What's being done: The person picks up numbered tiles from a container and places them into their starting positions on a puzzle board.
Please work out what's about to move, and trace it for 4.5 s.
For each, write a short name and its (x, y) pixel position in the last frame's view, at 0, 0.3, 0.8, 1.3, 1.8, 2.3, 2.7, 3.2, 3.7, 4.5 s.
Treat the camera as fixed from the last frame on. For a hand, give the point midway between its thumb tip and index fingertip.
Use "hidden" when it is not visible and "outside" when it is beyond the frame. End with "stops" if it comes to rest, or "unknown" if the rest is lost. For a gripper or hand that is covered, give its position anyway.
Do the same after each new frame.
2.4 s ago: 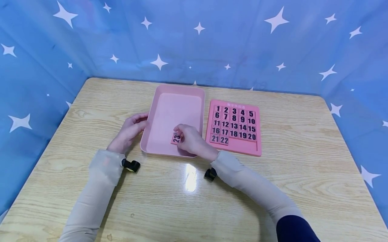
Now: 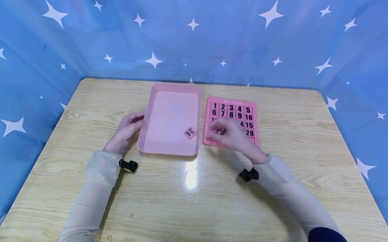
pink number 24 tile: (190, 133) (189, 133) (188, 133) (187, 132) (183, 129) (183, 128) (194, 127) (228, 132) (242, 138) (243, 140)
right hand: (215, 133) (188, 135) (188, 131) (189, 133) (186, 130) (187, 128) (197, 129) (231, 133) (245, 139) (246, 143)

